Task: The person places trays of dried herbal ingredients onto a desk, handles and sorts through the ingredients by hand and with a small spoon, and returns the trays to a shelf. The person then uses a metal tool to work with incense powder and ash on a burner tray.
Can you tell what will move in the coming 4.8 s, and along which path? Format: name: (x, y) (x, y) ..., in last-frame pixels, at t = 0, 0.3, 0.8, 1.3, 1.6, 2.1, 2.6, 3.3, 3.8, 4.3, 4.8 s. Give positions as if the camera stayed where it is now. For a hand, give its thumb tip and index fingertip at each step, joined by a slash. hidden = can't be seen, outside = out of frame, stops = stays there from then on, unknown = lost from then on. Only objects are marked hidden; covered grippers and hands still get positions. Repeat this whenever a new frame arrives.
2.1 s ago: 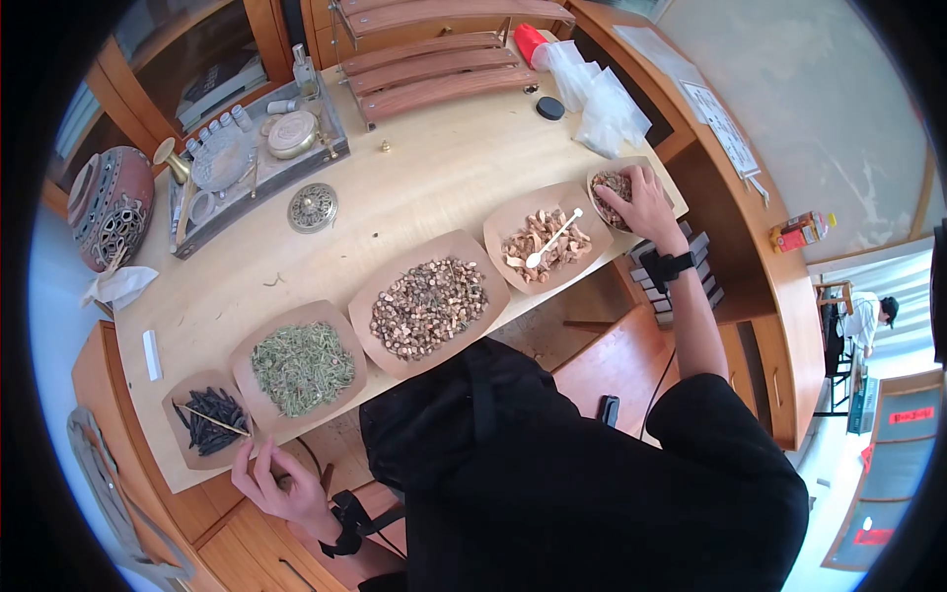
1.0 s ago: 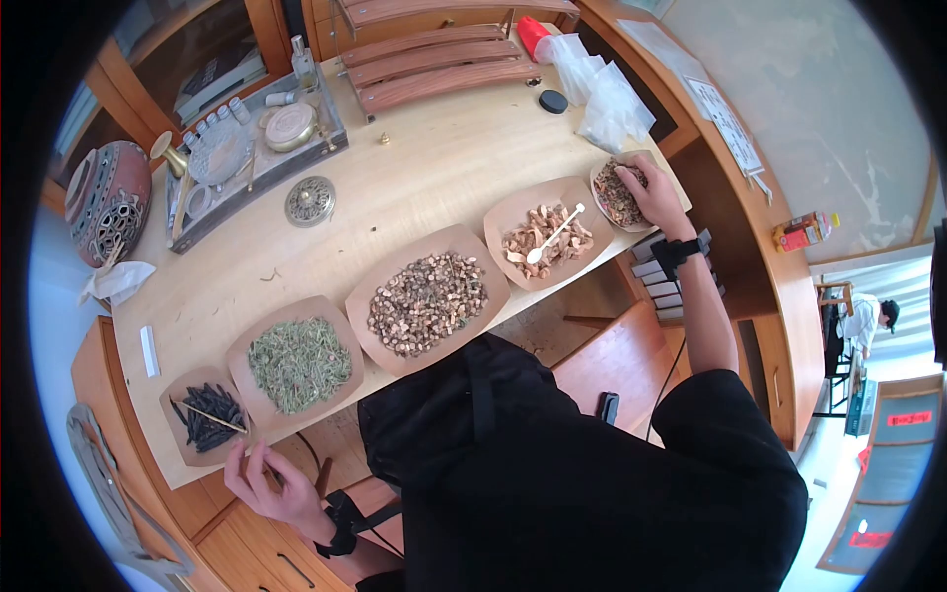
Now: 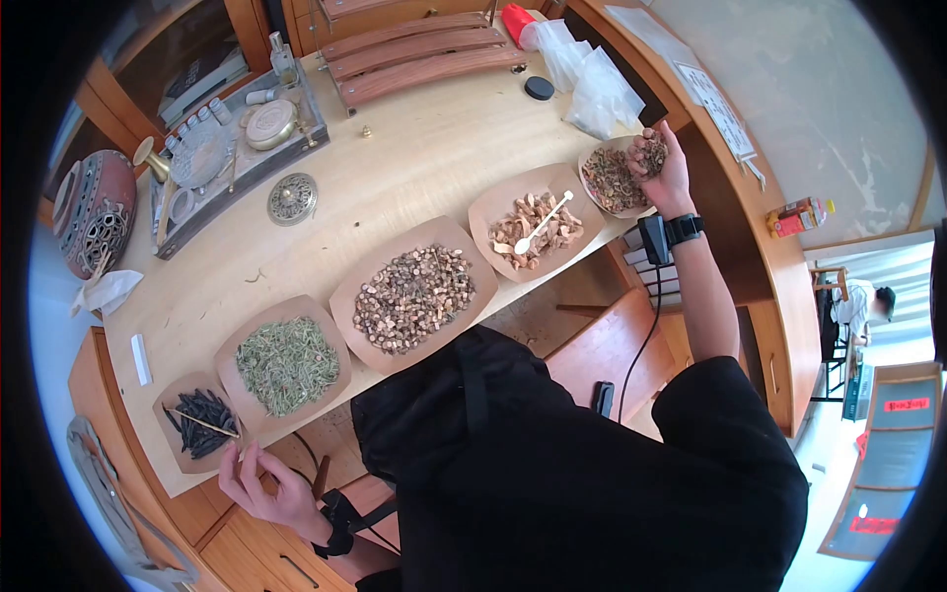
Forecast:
handful of mixed dried herb bits: (651, 155) (657, 157) (669, 157) (671, 147) (671, 145) (672, 143) (669, 150) (659, 165) hidden hidden hidden
right hand: (662, 122)/(652, 137) (662, 125)/(661, 145) (675, 122)/(674, 146) (682, 114)/(674, 129) (683, 117)/(669, 115) (682, 116)/(661, 103) (689, 121)/(667, 107) (694, 129)/(683, 154) (688, 125)/(676, 158) (661, 130)/(646, 117) (666, 141)/(654, 118)

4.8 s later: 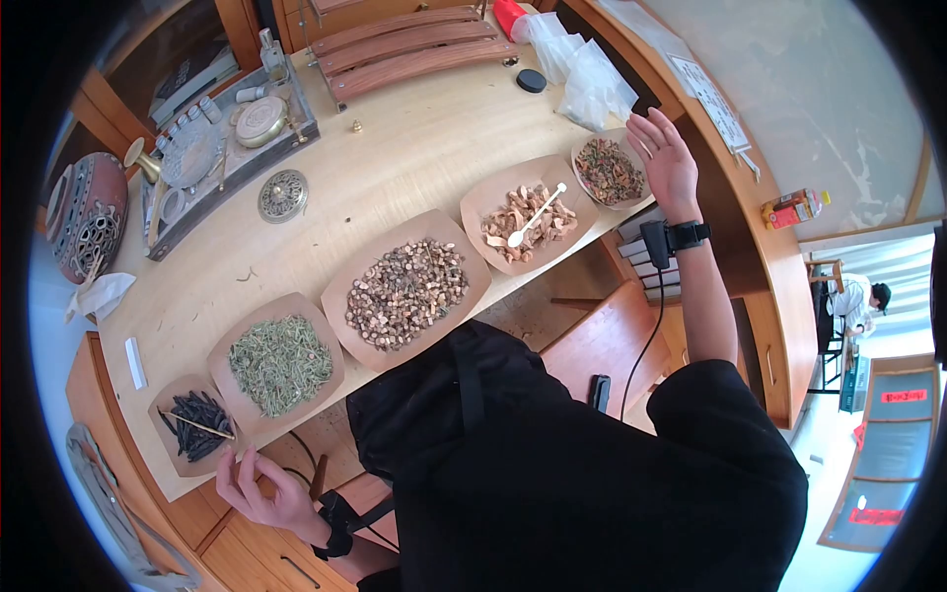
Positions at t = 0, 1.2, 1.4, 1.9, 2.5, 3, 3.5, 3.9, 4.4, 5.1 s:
left hand: (246, 458)/(245, 447) (246, 460)/(247, 448) (250, 460)/(248, 449) (279, 431)/(273, 419) (417, 329)/(393, 273) (409, 337)/(378, 276) (404, 322)/(386, 273) (387, 315)/(383, 279) (385, 297)/(378, 259) (381, 301)/(371, 266)
right hand: (660, 132)/(647, 109) (686, 124)/(645, 107) (638, 148)/(633, 118) (619, 157)/(610, 150) (488, 279)/(480, 246) (446, 309)/(436, 244) (428, 312)/(402, 266) (419, 309)/(397, 280) (412, 292)/(400, 266) (423, 280)/(400, 264)

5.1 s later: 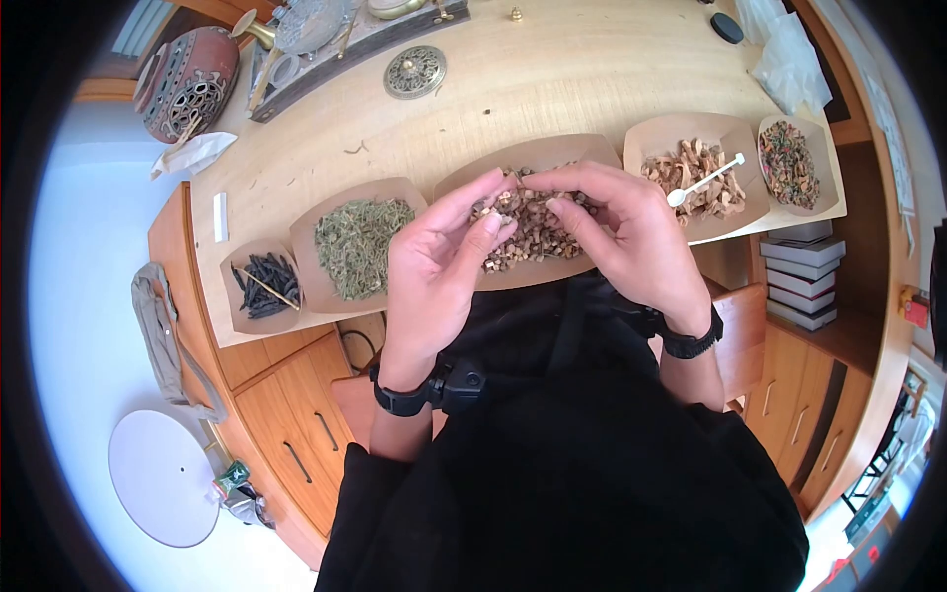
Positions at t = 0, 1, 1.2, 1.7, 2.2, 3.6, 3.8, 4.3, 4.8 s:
left hand: (498, 218)/(499, 172) (523, 249)/(519, 185) (521, 239)/(520, 186) (522, 222)/(529, 182) (520, 221)/(520, 192) (511, 217)/(519, 187) (502, 211)/(510, 177) (524, 226)/(518, 179) (455, 263)/(446, 222)
right hand: (556, 209)/(535, 181) (560, 238)/(547, 189) (556, 235)/(542, 196) (556, 230)/(541, 195) (551, 221)/(542, 195) (562, 218)/(547, 193) (570, 205)/(554, 183) (573, 212)/(545, 189) (554, 225)/(540, 199)

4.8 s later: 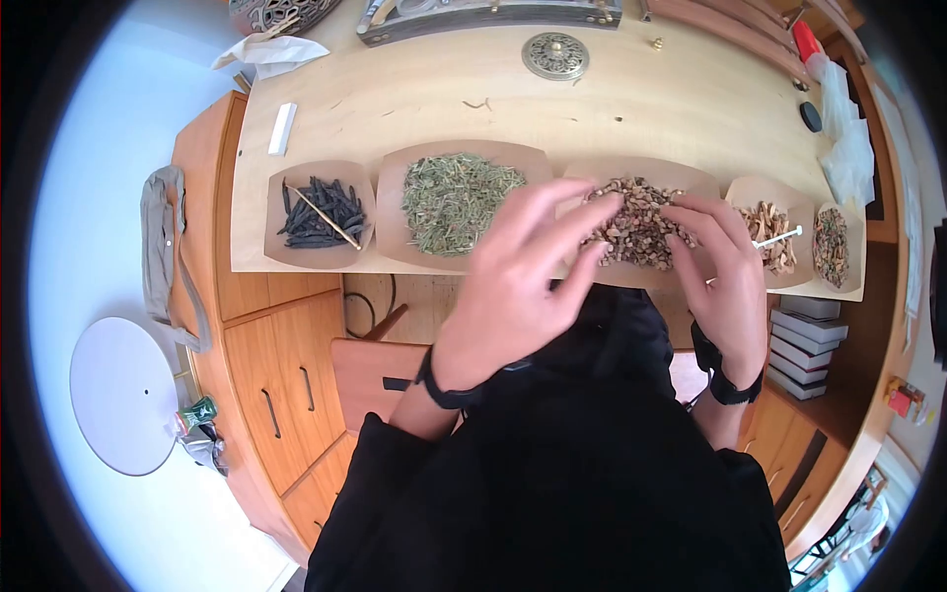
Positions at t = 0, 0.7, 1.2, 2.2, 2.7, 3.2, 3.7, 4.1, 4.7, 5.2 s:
left hand: (591, 246)/(607, 205) (446, 244)/(439, 170) (450, 230)/(444, 188) (447, 210)/(451, 164) (444, 204)/(447, 168) (436, 233)/(452, 181) (453, 243)/(445, 175) (453, 234)/(455, 177) (447, 214)/(455, 172) (443, 207)/(454, 168)
right hand: (672, 240)/(669, 213) (483, 238)/(454, 166) (484, 227)/(462, 187) (474, 215)/(465, 170) (473, 212)/(464, 176) (478, 221)/(465, 189) (490, 243)/(469, 182) (489, 231)/(466, 181) (492, 213)/(473, 177) (490, 211)/(475, 179)

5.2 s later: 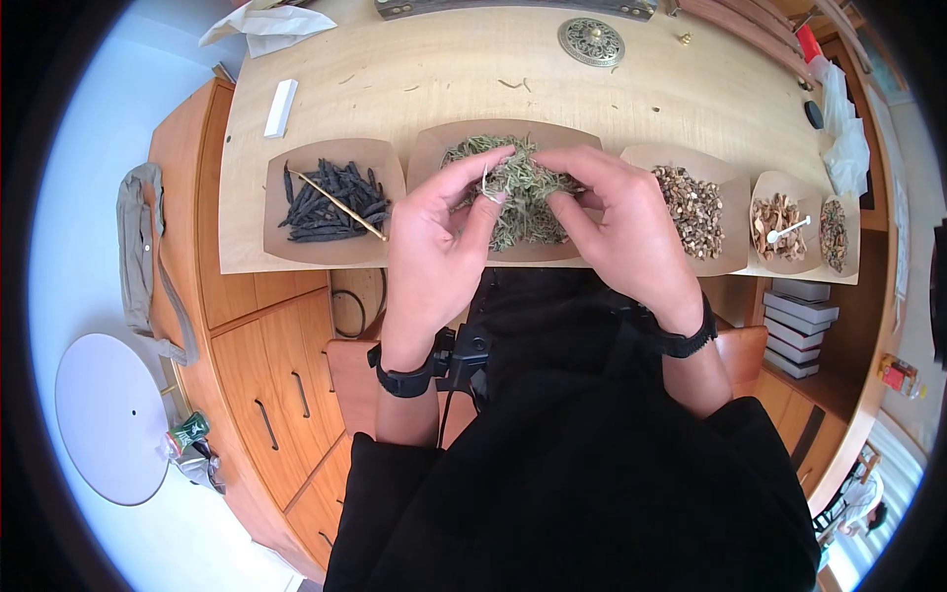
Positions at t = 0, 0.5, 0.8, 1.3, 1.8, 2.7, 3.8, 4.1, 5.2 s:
bent pale herb stem: (487, 181) (489, 184) (524, 173) hidden hidden hidden hidden hidden hidden
left hand: (498, 190)/(511, 148) (489, 191)/(500, 148) (497, 191)/(501, 159) (489, 200)/(496, 161) (467, 191)/(474, 165) (513, 209)/(513, 200) (518, 221)/(519, 210) (509, 214)/(506, 207) (503, 227)/(506, 152)
right hand: (553, 196)/(536, 161) (558, 189)/(542, 162) (552, 189)/(546, 173) (552, 194)/(546, 174) (540, 209)/(540, 164) (557, 215)/(550, 195) (568, 211)/(571, 201) (580, 201)/(583, 193) (540, 224)/(525, 148)

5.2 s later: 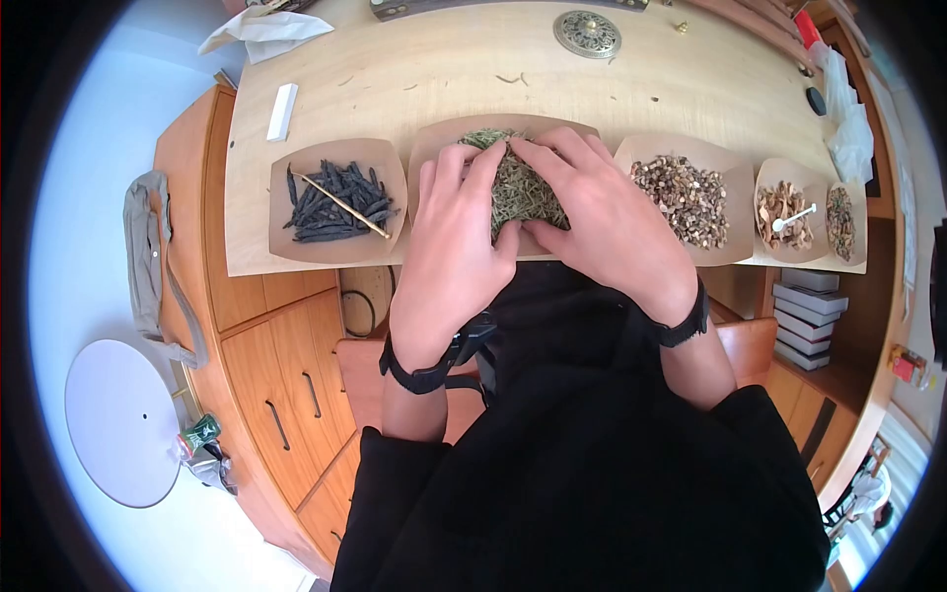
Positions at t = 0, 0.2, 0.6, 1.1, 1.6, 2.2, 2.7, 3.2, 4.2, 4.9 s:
left hand: (504, 221)/(504, 146) (503, 217)/(506, 145) (505, 212)/(508, 152) (493, 201)/(498, 140) (494, 209)/(498, 137) (511, 222)/(511, 156) (515, 228)/(507, 156) unknown
right hand: (541, 217)/(523, 141) (539, 216)/(519, 149) (539, 217)/(522, 156) (546, 210)/(529, 145) (543, 204)/(532, 147) (551, 198)/(544, 178) (561, 180)/(547, 165) (549, 186)/(536, 153) (537, 215)/(521, 159) (537, 199)/(526, 148)

